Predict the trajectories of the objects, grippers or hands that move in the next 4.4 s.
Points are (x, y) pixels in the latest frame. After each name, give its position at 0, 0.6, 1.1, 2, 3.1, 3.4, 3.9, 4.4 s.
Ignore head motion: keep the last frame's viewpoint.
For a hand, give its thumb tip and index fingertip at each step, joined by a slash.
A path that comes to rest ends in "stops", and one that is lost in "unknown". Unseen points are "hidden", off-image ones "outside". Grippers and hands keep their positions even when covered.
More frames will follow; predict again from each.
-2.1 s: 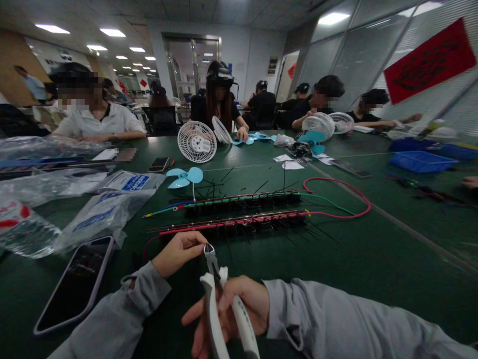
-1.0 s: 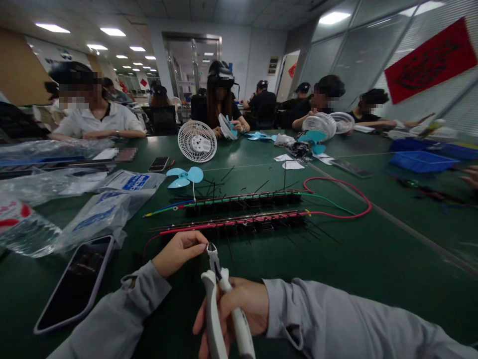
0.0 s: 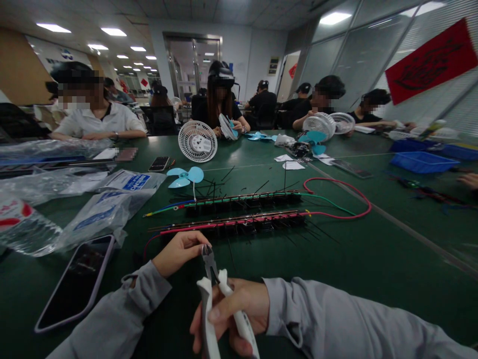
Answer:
right hand: (216, 314)/(194, 331) (222, 310)/(192, 319) (229, 312)/(191, 318) (230, 310)/(189, 316) (226, 306)/(199, 318) (227, 307)/(196, 319) (221, 300)/(206, 316) (226, 288)/(213, 315)

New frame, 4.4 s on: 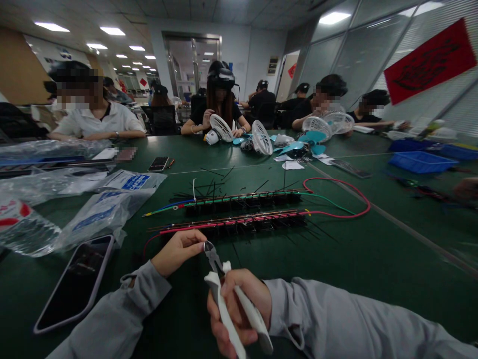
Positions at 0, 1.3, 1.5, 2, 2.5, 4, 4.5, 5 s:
right hand: (227, 286)/(214, 313) (226, 285)/(215, 309) (225, 286)/(216, 310) (226, 286)/(215, 312) (225, 294)/(198, 315) (229, 301)/(195, 315) (230, 309)/(190, 309) (230, 307)/(188, 311)

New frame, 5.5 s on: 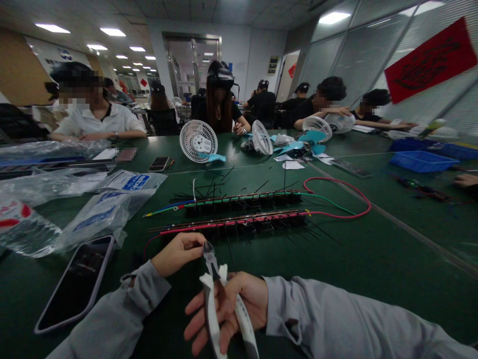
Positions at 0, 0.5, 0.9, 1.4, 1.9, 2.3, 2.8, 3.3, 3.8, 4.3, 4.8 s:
right hand: (228, 306)/(187, 312) (225, 304)/(193, 314) (225, 298)/(190, 318) (232, 311)/(187, 312) (231, 308)/(186, 315) (225, 299)/(205, 317) (224, 291)/(214, 311) (223, 293)/(214, 310) (226, 301)/(191, 318) (223, 292)/(212, 313) (222, 293)/(214, 309)

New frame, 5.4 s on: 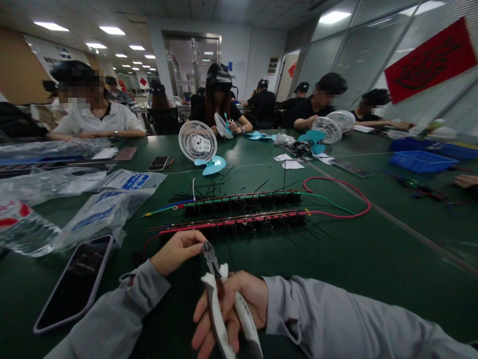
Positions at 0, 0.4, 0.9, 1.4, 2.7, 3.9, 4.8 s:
right hand: (228, 302)/(197, 320) (229, 306)/(187, 314) (227, 303)/(189, 317) (224, 292)/(213, 306) (225, 300)/(193, 318) (223, 289)/(214, 305) (223, 287)/(211, 304)

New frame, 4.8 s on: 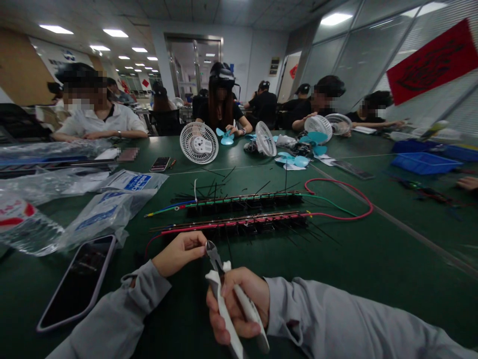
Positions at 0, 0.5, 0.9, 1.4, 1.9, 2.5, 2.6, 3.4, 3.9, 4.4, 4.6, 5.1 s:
white-handled cutting pliers: (223, 281) (226, 285) (228, 298) (225, 301) (222, 304) (226, 299) (229, 297) (234, 294) (237, 296) (238, 298) (240, 299) (242, 297)
smartphone in lavender case: (81, 281) (81, 281) (81, 281) (81, 281) (81, 281) (81, 281) (81, 281) (81, 281) (81, 281) (72, 289) (63, 292) (50, 301)
left hand: (209, 250)/(206, 250) (209, 249)/(209, 249) (213, 251)/(211, 253) (212, 255)/(212, 255) (211, 258)/(210, 259) (212, 258)/(214, 258) (213, 258)/(214, 258) (218, 256)/(218, 257) (166, 228)/(170, 226) (138, 243)/(143, 239) (133, 247)/(138, 245) (128, 247)/(128, 246)
right hand: (226, 288)/(214, 305) (229, 295)/(214, 310) (244, 328)/(196, 337) (244, 327)/(192, 335) (239, 331)/(189, 341) (234, 317)/(211, 332) (232, 313)/(219, 327) (237, 304)/(227, 320) (241, 306)/(231, 323) (241, 305)/(232, 326) (244, 308)/(234, 327) (245, 307)/(236, 326)

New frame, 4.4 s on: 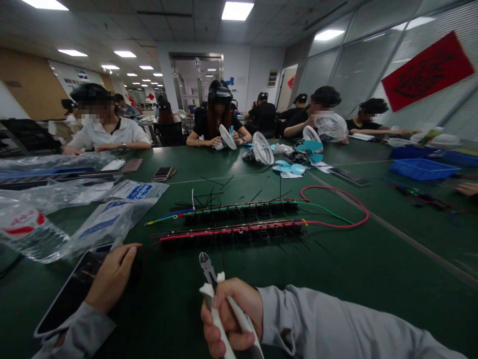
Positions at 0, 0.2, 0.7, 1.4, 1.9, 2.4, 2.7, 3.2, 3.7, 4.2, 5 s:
white-handled cutting pliers: (217, 293) (218, 294) (220, 292) (219, 293) (222, 284) (216, 286) (215, 287) (217, 286) (217, 286) (214, 286) (213, 285)
smartphone in lavender case: (76, 289) (69, 292) (58, 299) stops
left hand: (135, 247)/(140, 244) (131, 251)/(136, 250) (127, 252)/(127, 250) (176, 257)/(180, 246) (211, 251)/(215, 254) (208, 252)/(210, 259) (208, 254)/(212, 262) (208, 254)/(210, 263) (208, 255)/(210, 263) (207, 254)/(208, 263) (206, 253)/(206, 262)
right hand: (219, 299)/(210, 316) (221, 301)/(212, 317) (222, 301)/(213, 316) (221, 299)/(212, 318) (223, 287)/(211, 304) (222, 294)/(194, 311) (226, 298)/(187, 310) (219, 293)/(210, 308) (217, 296)/(209, 307) (219, 298)/(195, 311) (221, 306)/(188, 309)

